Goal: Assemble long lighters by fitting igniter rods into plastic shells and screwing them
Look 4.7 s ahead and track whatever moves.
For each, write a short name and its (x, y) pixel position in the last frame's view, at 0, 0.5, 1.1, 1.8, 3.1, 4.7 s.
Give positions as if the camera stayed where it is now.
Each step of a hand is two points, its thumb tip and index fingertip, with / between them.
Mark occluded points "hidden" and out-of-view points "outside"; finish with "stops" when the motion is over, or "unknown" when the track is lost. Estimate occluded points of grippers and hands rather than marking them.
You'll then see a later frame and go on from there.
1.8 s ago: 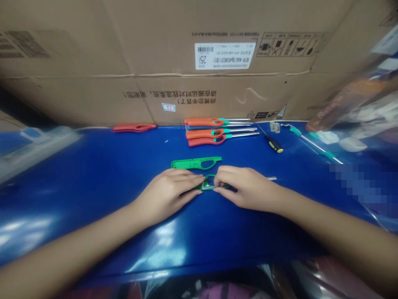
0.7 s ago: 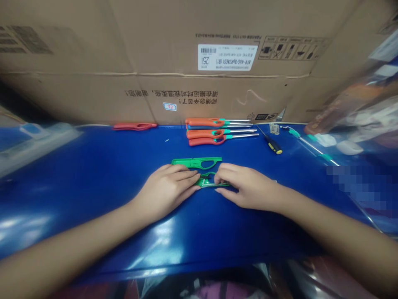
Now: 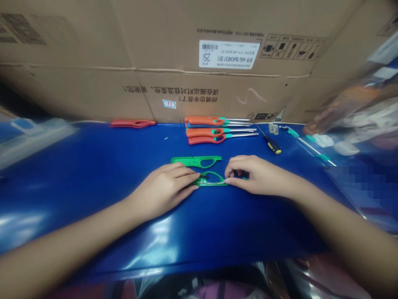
small teal plastic trigger: (292, 132) (292, 132) (292, 132) (292, 132) hidden (286, 140)
left hand: (197, 187)/(202, 178) (199, 186)/(204, 178) (197, 186)/(207, 184) (198, 188)/(206, 186) (193, 185)/(201, 181) (192, 186)/(201, 182)
right hand: (227, 179)/(229, 180) (223, 177)/(218, 175) (220, 186)/(216, 188) (223, 192)/(221, 189) (287, 141)/(288, 131) (286, 133)/(283, 133)

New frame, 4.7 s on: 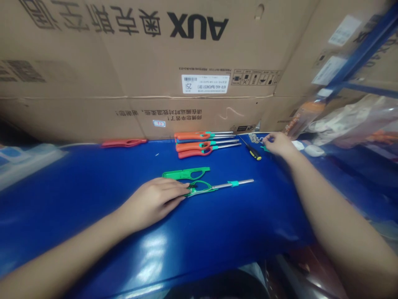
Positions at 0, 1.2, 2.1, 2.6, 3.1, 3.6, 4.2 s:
green lighter shell with metal igniter rod: (195, 189) (197, 189) (195, 194) (194, 197) stops
small teal plastic trigger: (266, 148) (222, 166) (200, 188) (199, 191) stops
left hand: (183, 198)/(192, 194) (185, 199)/(196, 185) (187, 201)/(196, 192) (189, 204)/(198, 193) (189, 203)/(197, 194) (188, 205)/(195, 195) (188, 205)/(198, 187)
right hand: (265, 142)/(262, 142) (225, 170)/(231, 167) (207, 192)/(211, 191) (209, 194)/(211, 196) (207, 196)/(211, 199) (209, 195)/(211, 199) (211, 195)/(212, 199)

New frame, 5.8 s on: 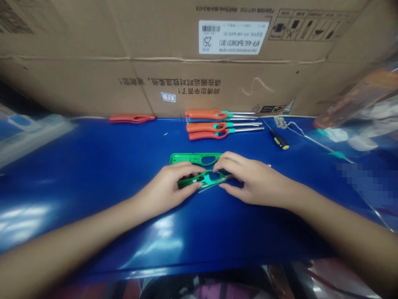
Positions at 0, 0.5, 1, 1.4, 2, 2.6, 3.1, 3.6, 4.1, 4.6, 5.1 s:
green lighter shell with metal igniter rod: (206, 179) (205, 178) (208, 177) (209, 177) (210, 176) (210, 177) (211, 177) (206, 178) (204, 177) (212, 184) (212, 184)
translucent lighter gas tank: (280, 122) (280, 122) (280, 122) (280, 122) (280, 122) (289, 121) (303, 121) (196, 173) (190, 170) (191, 175) (196, 180)
left hand: (200, 183)/(208, 173) (197, 182)/(207, 169) (193, 186)/(206, 176) (193, 183)/(208, 175) (192, 184)/(207, 175) (192, 184)/(209, 176) (196, 186)/(209, 175) (202, 179)/(206, 182) (197, 175)/(203, 162) (198, 180)/(203, 173) (201, 185)/(206, 177)
right hand: (224, 185)/(215, 175) (227, 178)/(222, 178) (268, 136)/(261, 134) (312, 126)/(308, 120) (293, 121)/(292, 117) (288, 126)/(285, 124) (293, 121)/(294, 126) (203, 187)/(204, 183) (214, 184)/(214, 184) (219, 174)/(214, 172) (219, 176)/(220, 177)

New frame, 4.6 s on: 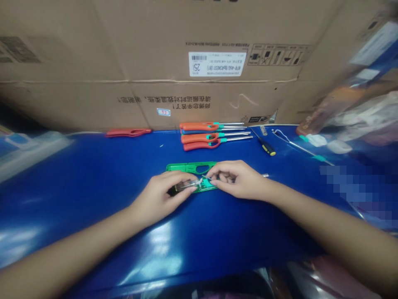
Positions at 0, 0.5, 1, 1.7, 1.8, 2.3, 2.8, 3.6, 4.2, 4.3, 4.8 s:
left hand: (193, 189)/(197, 182) (196, 193)/(201, 186) (195, 190)/(200, 183) (195, 193)/(202, 186) (195, 193)/(202, 186) (195, 193)/(202, 186) (195, 194)/(201, 187) (195, 194)/(202, 187) stops
right hand: (213, 182)/(208, 181) (212, 184)/(213, 185) (210, 188)/(212, 189) (210, 188)/(212, 191) (210, 189)/(212, 191) (210, 189)/(212, 192) (209, 189)/(210, 191) stops

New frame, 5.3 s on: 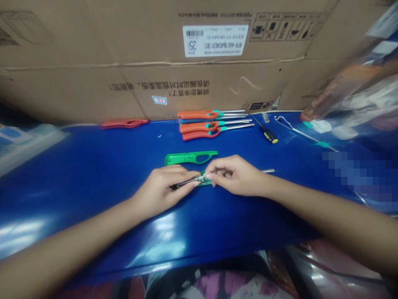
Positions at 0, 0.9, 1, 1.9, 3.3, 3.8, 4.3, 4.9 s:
left hand: (197, 185)/(205, 177) (196, 185)/(202, 176) (196, 185)/(203, 177) (191, 186)/(199, 178) (187, 187)/(191, 178) (186, 186)/(193, 177) (189, 185)/(199, 182) (192, 185)/(200, 181)
right hand: (207, 178)/(207, 182) (208, 177)/(207, 181) (207, 178)/(206, 181) (213, 186)/(202, 176) (219, 180)/(205, 174) (219, 177)/(206, 173) (216, 178)/(206, 173) (211, 177)/(205, 173)

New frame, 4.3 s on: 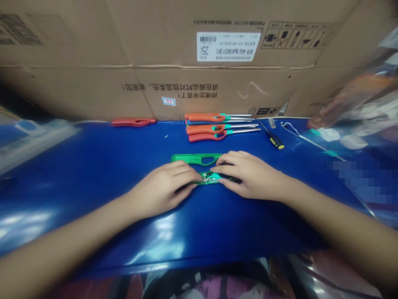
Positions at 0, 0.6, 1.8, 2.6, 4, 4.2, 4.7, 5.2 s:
green shell cover half: (197, 159) (197, 159) (197, 159) (206, 158) (208, 174) stops
left hand: (195, 185)/(204, 183) (197, 185)/(205, 182) (194, 185)/(196, 184) (191, 184)/(193, 181) (193, 185)/(203, 173) (192, 185)/(203, 174) stops
right hand: (221, 181)/(212, 174) (216, 179)/(210, 174) (220, 181)/(216, 176) (229, 167)/(225, 159) (223, 182)/(216, 171) stops

